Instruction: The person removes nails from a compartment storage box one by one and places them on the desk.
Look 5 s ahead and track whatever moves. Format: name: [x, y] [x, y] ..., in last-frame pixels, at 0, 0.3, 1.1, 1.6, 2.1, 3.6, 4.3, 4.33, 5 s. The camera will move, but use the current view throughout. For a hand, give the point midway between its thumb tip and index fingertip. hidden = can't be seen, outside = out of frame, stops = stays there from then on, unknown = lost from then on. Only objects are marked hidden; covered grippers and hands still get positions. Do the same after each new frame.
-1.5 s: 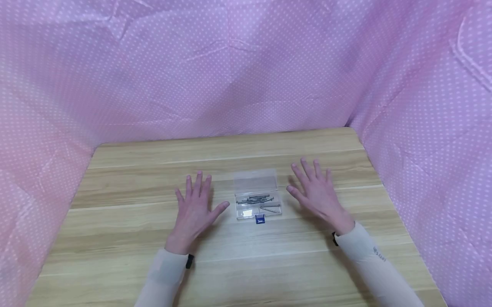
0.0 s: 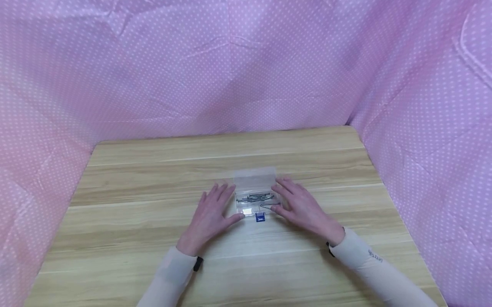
right hand: [271, 199] [270, 204] [270, 210] [268, 211] [270, 212] [276, 208] [278, 205] [277, 205] [273, 204]

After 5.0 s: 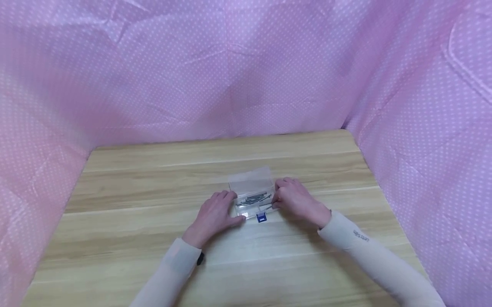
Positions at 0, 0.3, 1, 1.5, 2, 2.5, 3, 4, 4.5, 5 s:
thin metal nail: [268, 205] [266, 205] [266, 206] [265, 207] [266, 206] [266, 207] [266, 205] [284, 187] [289, 180] [289, 180]
right hand: [271, 207] [271, 207] [269, 207] [269, 204] [271, 206] [271, 203] [272, 204] [290, 188] [295, 181] [294, 180]

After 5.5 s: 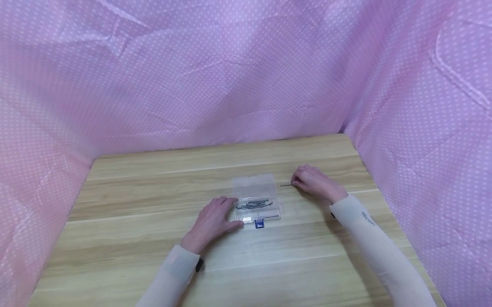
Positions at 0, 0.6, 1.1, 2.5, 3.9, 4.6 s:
right hand: [293, 184] [294, 183] [294, 189] [271, 213] [268, 214] [273, 213]

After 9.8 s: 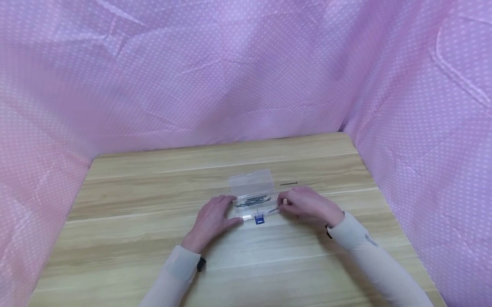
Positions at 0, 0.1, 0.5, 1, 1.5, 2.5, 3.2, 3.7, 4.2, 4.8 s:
thin metal nail: [274, 209] [276, 208] [280, 202] [284, 197] [288, 190] [290, 188] stops
right hand: [279, 209] [281, 208] [284, 203] [290, 197] [296, 190] [293, 186] [292, 187] [294, 184] [297, 181] [287, 187]

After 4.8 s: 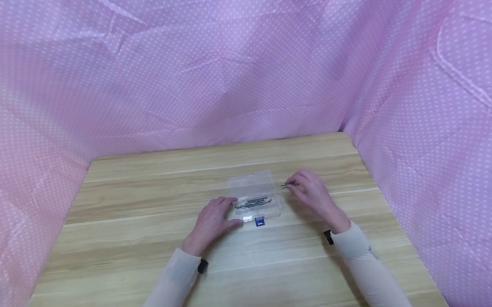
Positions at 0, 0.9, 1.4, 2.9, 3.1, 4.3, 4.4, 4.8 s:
thin metal nail: hidden hidden hidden [261, 198] [262, 199] [267, 199] [268, 198] [273, 196]
right hand: [286, 187] [270, 197] [267, 200] [266, 203] [267, 202] [274, 199] [275, 198] [280, 196]

